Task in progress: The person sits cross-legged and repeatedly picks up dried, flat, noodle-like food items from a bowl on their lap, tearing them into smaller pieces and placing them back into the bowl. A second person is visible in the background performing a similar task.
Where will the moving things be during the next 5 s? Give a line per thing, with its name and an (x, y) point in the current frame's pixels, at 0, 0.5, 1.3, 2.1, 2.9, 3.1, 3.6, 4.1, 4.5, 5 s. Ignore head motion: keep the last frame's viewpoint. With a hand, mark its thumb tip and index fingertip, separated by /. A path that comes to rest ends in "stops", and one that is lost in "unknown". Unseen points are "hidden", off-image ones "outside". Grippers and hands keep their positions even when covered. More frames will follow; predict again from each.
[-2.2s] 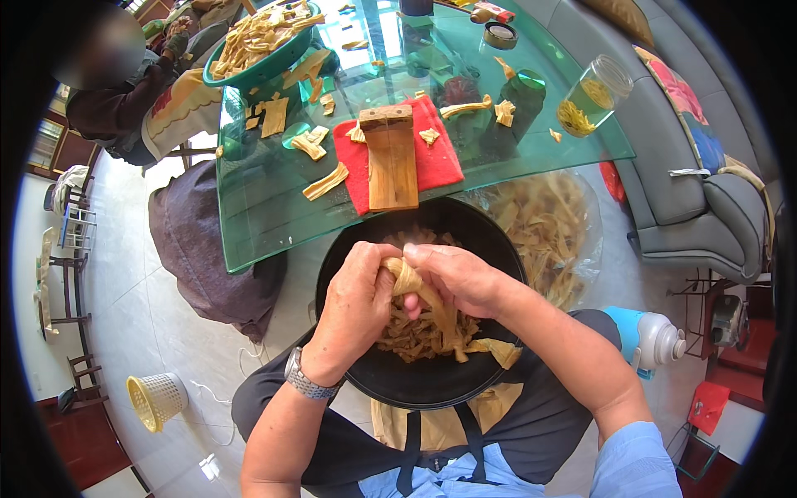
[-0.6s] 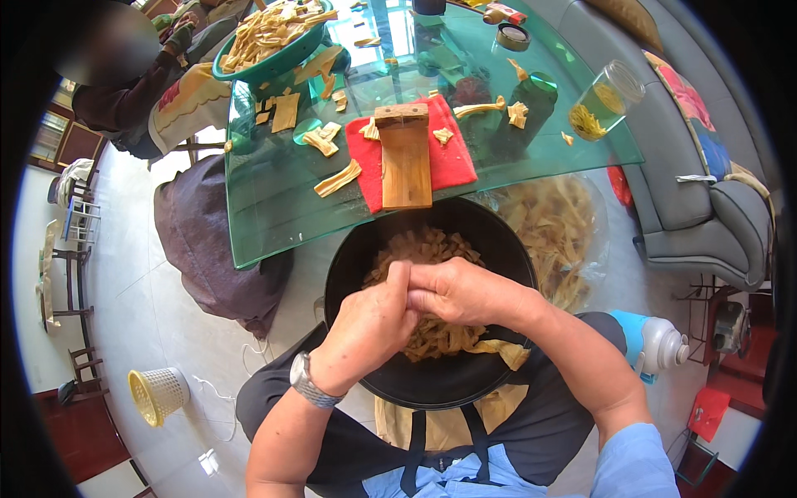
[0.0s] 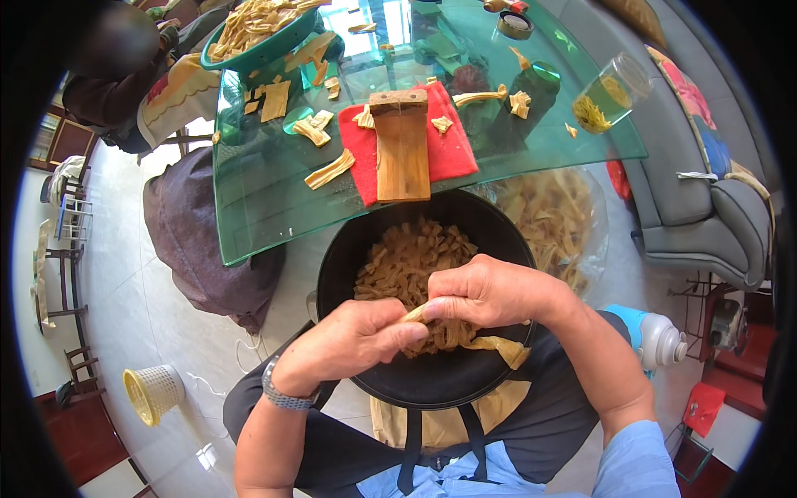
short tofu skin strip: (416, 314) (414, 302) (412, 239) (405, 266) (402, 249) (395, 248) (401, 243) (446, 302) (431, 302) (422, 306)
left hand: (428, 334)/(408, 346) (409, 316)/(392, 327) (422, 263)/(432, 250) (411, 260)/(426, 258) (411, 279)/(402, 249) (403, 267)/(391, 247) (396, 263)/(397, 244) (422, 327)/(412, 321) (404, 331)/(389, 334) (435, 327)/(420, 329)
right hand: (426, 318)/(440, 315) (435, 305)/(449, 307) (429, 277)/(404, 238) (409, 296)/(406, 232) (423, 245)/(410, 250) (414, 249)/(409, 252) (410, 249)/(418, 248) (456, 310)/(448, 304) (465, 286)/(463, 285) (430, 319)/(439, 314)

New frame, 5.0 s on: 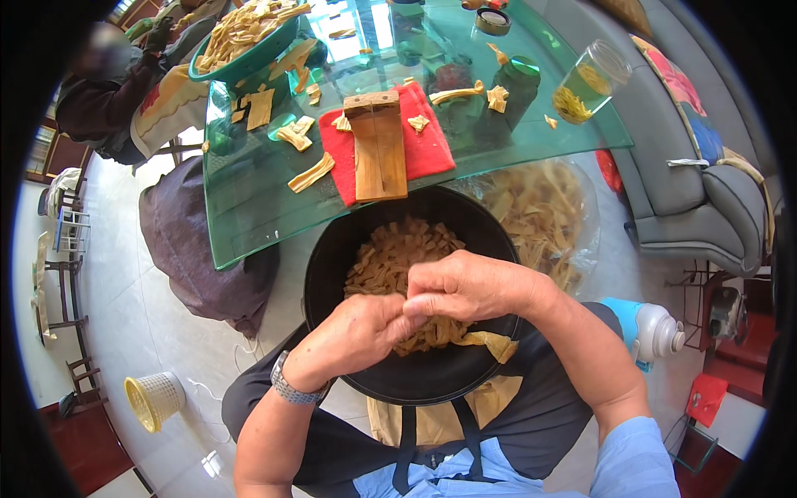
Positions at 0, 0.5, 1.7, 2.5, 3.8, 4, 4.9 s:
short tofu skin strip: (406, 303) (395, 261) (371, 167) (382, 160) (383, 173) (377, 175) (345, 196)
small tofu skin piece: hidden hidden hidden hidden (415, 144) (411, 144) (468, 92)
left hand: (420, 323)/(406, 326) (380, 272)/(375, 290) (329, 177)/(333, 168) (358, 166)/(359, 164) (358, 166)/(362, 173) (358, 165)/(364, 172) (325, 160)/(337, 144)
right hand: (413, 315)/(423, 310) (423, 262)/(415, 252) (412, 193)/(398, 196) (414, 159)/(402, 148) (432, 145)/(431, 137) (419, 153)/(420, 146) (477, 107)/(490, 118)

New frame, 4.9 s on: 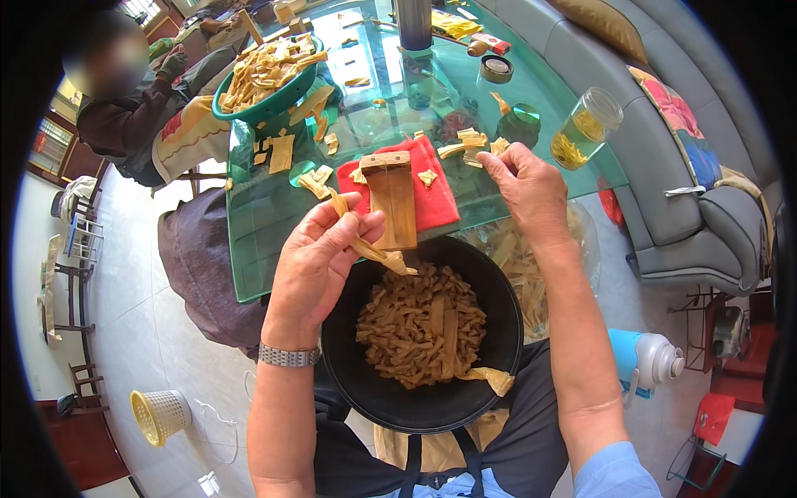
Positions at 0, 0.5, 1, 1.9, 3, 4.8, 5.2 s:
short tofu skin strip: (364, 247) (376, 251) (388, 292) (398, 228) hidden hidden hidden
long tofu skin strip: (484, 375) (484, 375) (484, 375) (484, 375) (443, 343) (494, 258) (487, 245)
left hand: (346, 215)/(356, 198) (354, 224)/(361, 212) (404, 305)/(391, 299) (373, 226)/(378, 220) (358, 229)/(364, 254) (380, 304)/(386, 313) (363, 306)/(363, 301)
right hand: (481, 162)/(493, 171) (400, 264)/(405, 247) (409, 292)/(401, 278) (426, 237)/(423, 217) (438, 302)/(444, 295) (625, 172)/(631, 166) (605, 202)/(606, 179)

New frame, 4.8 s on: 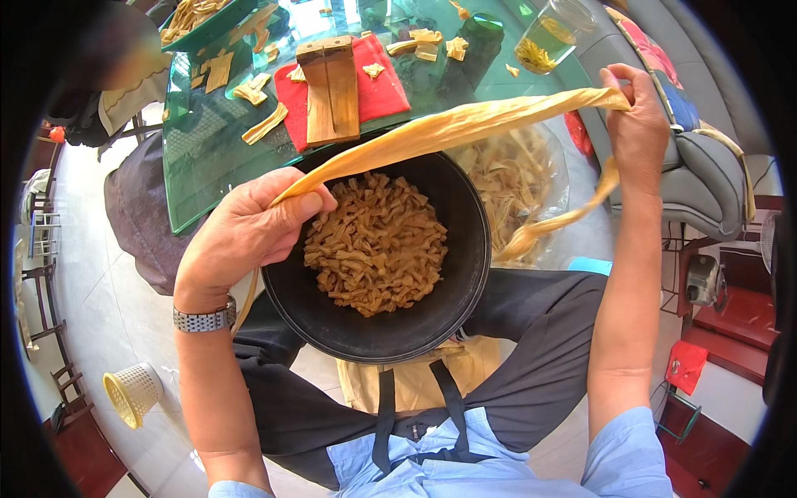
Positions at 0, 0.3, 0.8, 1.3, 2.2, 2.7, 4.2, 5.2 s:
long tofu skin strip: (455, 124) (446, 111) (358, 199) (388, 218) (367, 240) (375, 234) (344, 161) (335, 175)
left hand: (318, 194)/(326, 207) (294, 191)/(296, 190) (395, 224)/(371, 209) (377, 234)/(370, 256) (345, 247)/(339, 261) (340, 230)/(339, 252) (337, 165)/(356, 164) (340, 177)/(341, 171)
right hand: (603, 75)/(609, 73) (580, 107)/(581, 84) (405, 221)/(387, 169) (399, 244)/(366, 196) (397, 239)/(390, 240) (393, 251)/(400, 227) (362, 187)/(357, 149) (343, 221)/(359, 186)

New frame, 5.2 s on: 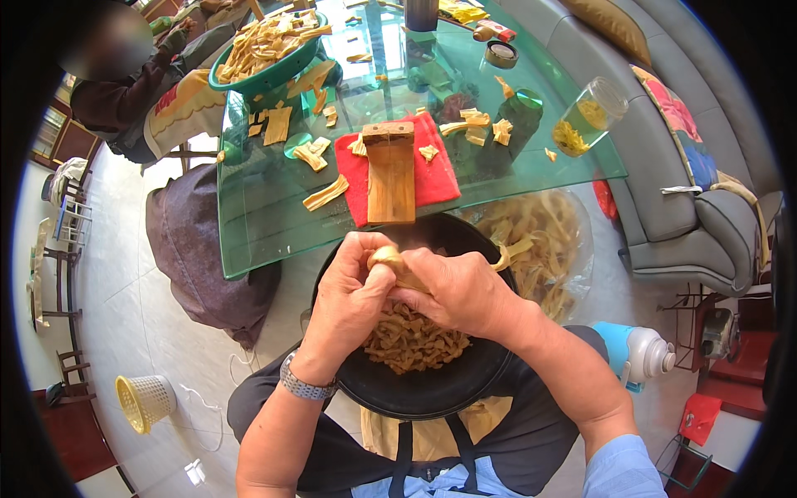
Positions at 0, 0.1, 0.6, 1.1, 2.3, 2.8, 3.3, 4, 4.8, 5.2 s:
long tofu skin strip: (395, 264) (390, 266) (402, 269) (411, 294) (396, 257) (401, 195) (381, 262) (413, 236) (393, 256) (392, 274)
left hand: (393, 259)/(394, 252) (392, 262)/(398, 254) (395, 280)/(416, 268) (403, 307)/(394, 333) (384, 274)/(377, 273) (375, 196)/(374, 191) (371, 234)/(386, 248) (406, 257)/(412, 250) (372, 271)/(380, 258) (377, 272)/(388, 252)
right hand: (394, 298)/(410, 269) (395, 296)/(408, 274) (417, 284)/(421, 280) (428, 276)/(437, 295) (430, 258)/(417, 245) (428, 200)/(425, 190) (406, 253)/(397, 245) (379, 316)/(374, 300) (399, 244)/(411, 259) (387, 261)/(398, 280)

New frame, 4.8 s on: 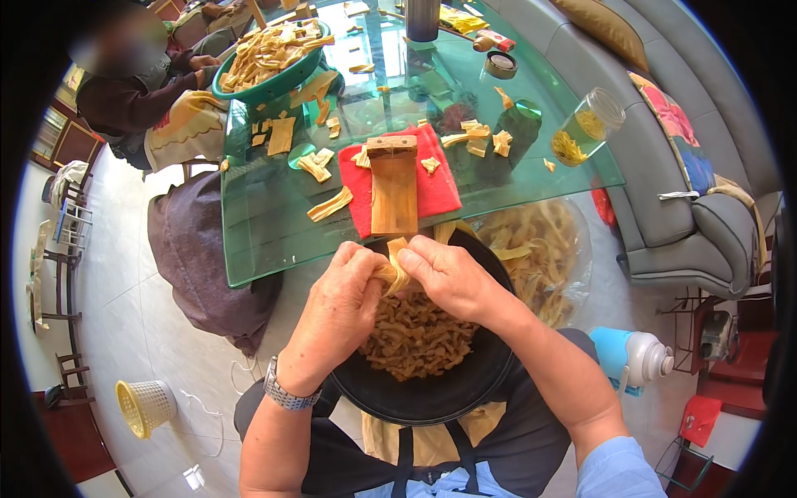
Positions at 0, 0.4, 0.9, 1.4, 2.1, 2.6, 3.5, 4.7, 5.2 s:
long tofu skin strip: (396, 266) (395, 284) (396, 255) (392, 271) (477, 256) (485, 275) (401, 195) (391, 272) (396, 282)
left hand: (375, 281)/(383, 269) (381, 282)/(391, 263) (390, 267)/(393, 239) (372, 251)/(379, 246) (393, 309)/(399, 276) (422, 388)/(410, 382) (374, 197)/(376, 194) (419, 295)/(426, 290) (374, 287)/(388, 268)
right hand: (402, 255)/(413, 269) (390, 272)/(400, 290) (406, 253)/(396, 267) (399, 245)/(386, 268) (395, 299)/(401, 287) (416, 375)/(436, 370) (430, 203)/(423, 192) (390, 295)/(387, 279) (399, 262)/(411, 284)

